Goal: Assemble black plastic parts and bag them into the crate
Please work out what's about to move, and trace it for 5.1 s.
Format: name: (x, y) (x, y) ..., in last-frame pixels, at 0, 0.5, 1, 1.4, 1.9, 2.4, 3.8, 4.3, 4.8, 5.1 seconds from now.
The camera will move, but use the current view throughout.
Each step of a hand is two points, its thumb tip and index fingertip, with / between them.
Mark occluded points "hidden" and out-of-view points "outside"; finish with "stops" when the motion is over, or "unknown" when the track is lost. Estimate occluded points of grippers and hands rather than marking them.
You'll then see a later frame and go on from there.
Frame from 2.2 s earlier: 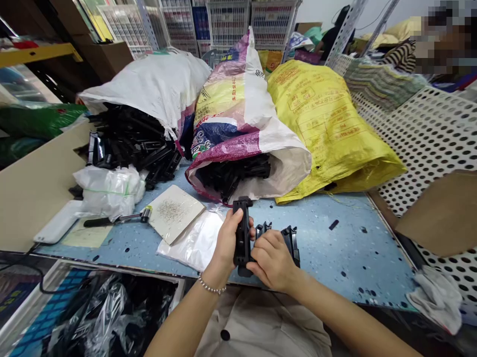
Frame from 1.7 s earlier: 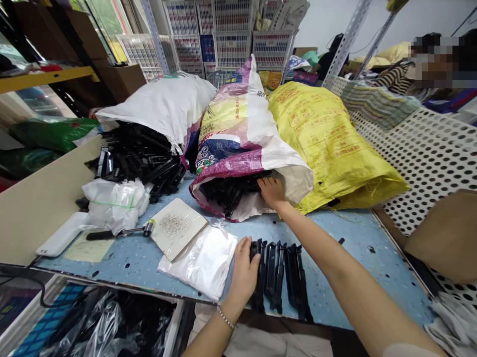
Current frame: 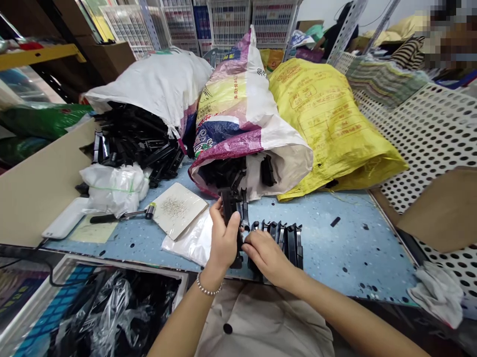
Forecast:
black plastic part assembly: (233, 226) (244, 242) (258, 240) stops
black plastic part assembly: hidden hidden (255, 215) (254, 227) (240, 240) (241, 285) (235, 202) (232, 205) (227, 208) (228, 201)
left hand: (234, 212)/(225, 202) (241, 233)/(243, 226) (258, 219)/(256, 204) (260, 222)/(256, 214) (250, 229)/(248, 229) (248, 252)/(261, 291) (214, 235)/(210, 243) (199, 239)/(208, 237) (195, 240)/(206, 240) (193, 243)/(201, 239)
right hand: (245, 248)/(247, 254) (236, 199)/(242, 192) (266, 208)/(265, 204) (270, 212)/(267, 227) (285, 241)/(285, 236) (274, 264)/(257, 250) (236, 214)/(232, 218) (231, 219)/(229, 220) (235, 217)/(224, 221) (229, 211)/(222, 215)

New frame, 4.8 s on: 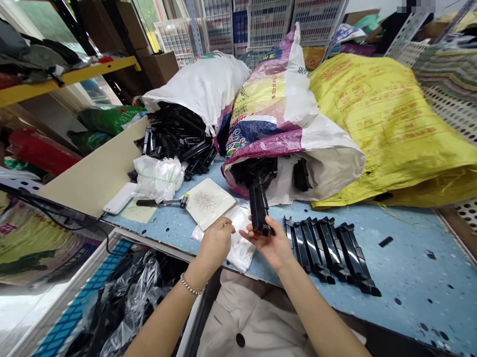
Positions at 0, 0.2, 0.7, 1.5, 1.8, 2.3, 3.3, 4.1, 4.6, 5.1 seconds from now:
black plastic part assembly: (315, 249) (315, 249) (315, 249) (315, 249) (315, 249) (315, 249) (315, 249) (315, 249) (315, 249) (286, 250)
black plastic part assembly: (297, 244) (297, 244) (297, 244) (297, 244) (282, 261) (282, 227) (263, 213) (242, 257) (188, 285) hidden
black plastic part assembly: (259, 207) (260, 200) (254, 245) hidden hidden hidden hidden hidden hidden hidden
small clear plastic bag: hidden hidden hidden hidden hidden hidden (235, 228) (234, 242) (195, 271) hidden
left hand: (224, 234)/(234, 236) (222, 236)/(228, 234) (231, 240)/(242, 211) unknown
right hand: (267, 217)/(255, 220) (261, 210)/(252, 213) (268, 246)/(252, 262) (302, 254)/(300, 239) (296, 264)/(290, 246) (287, 236)/(281, 237) (263, 221)/(261, 224) (251, 257)/(250, 260) (242, 282)/(232, 265) (283, 262)/(266, 259)

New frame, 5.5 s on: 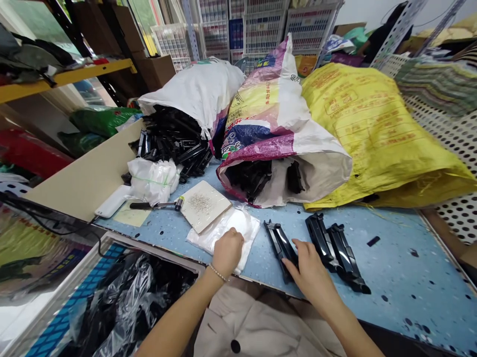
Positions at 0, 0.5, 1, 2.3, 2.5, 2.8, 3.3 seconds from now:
black plastic part assembly: (282, 248) (260, 212) (256, 211) hidden hidden hidden hidden
black plastic part assembly: (322, 241) (322, 241) (322, 241) (301, 228) (291, 238) (288, 237) (268, 210)
left hand: (244, 244)/(244, 247) (239, 239)/(235, 240) (226, 237)/(233, 238) unknown
right hand: (288, 260)/(289, 249) (264, 223)/(261, 227) (257, 221)/(256, 225) (304, 234)/(297, 219) (297, 251)/(282, 253) (303, 244)/(298, 233) (271, 229)/(267, 231)

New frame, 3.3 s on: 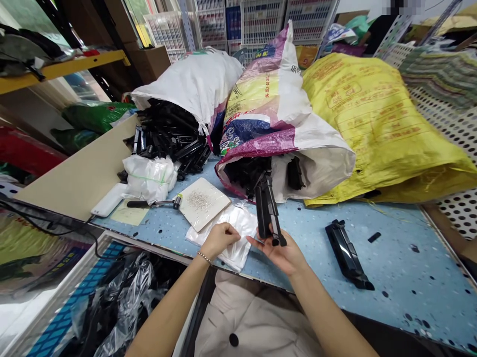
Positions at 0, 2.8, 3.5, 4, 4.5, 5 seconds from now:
black plastic part assembly: (348, 255) (321, 242) (282, 235) (261, 206) (253, 205) (258, 210)
left hand: (241, 237)/(236, 239) (167, 295)/(161, 304) (242, 234)/(238, 239) (241, 237)/(238, 240) (242, 239)/(238, 240) (214, 232)/(226, 231)
right hand: (271, 227)/(267, 229) (313, 249)/(300, 242) (287, 243)/(282, 244) (262, 222)/(262, 221) (257, 220)/(256, 222) (263, 223)/(261, 226)

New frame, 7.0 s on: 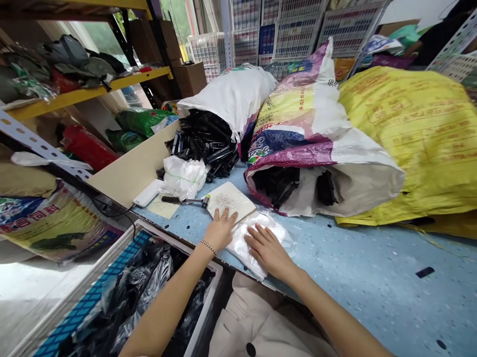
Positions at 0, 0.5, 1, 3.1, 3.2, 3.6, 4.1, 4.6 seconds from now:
black plastic part assembly: hidden hidden hidden (341, 208) (358, 229) (345, 227) (342, 261) (363, 245)
left hand: (227, 233)/(237, 215) (221, 230)/(231, 216) (250, 235)/(262, 224) (315, 216)/(302, 206) (329, 233)/(314, 218) (316, 227)/(307, 220) (320, 259)/(320, 248) (302, 216)/(289, 204)
right hand: (250, 250)/(243, 238) (247, 233)/(243, 225) (288, 202)/(293, 194) (328, 241)/(320, 225) (339, 232)/(334, 223) (326, 249)/(320, 252) unknown

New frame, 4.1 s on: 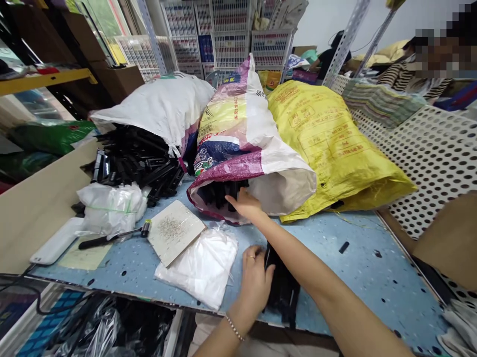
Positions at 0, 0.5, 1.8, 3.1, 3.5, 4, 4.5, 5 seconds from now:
black plastic part assembly: (273, 278) (261, 285) stops
black plastic part assembly: hidden (234, 239) (256, 281) stops
black plastic part assembly: hidden hidden (247, 191) (246, 278) (256, 286) stops
black plastic part assembly: hidden hidden hidden hidden (230, 216) (248, 270) (235, 276) (245, 340)
left hand: (268, 267)/(268, 254) (241, 233)/(233, 218) (243, 236)/(242, 227) (248, 262)/(243, 245) (230, 235)/(222, 224) (256, 258)/(253, 254) (245, 261)/(244, 264) (255, 293)/(266, 336)

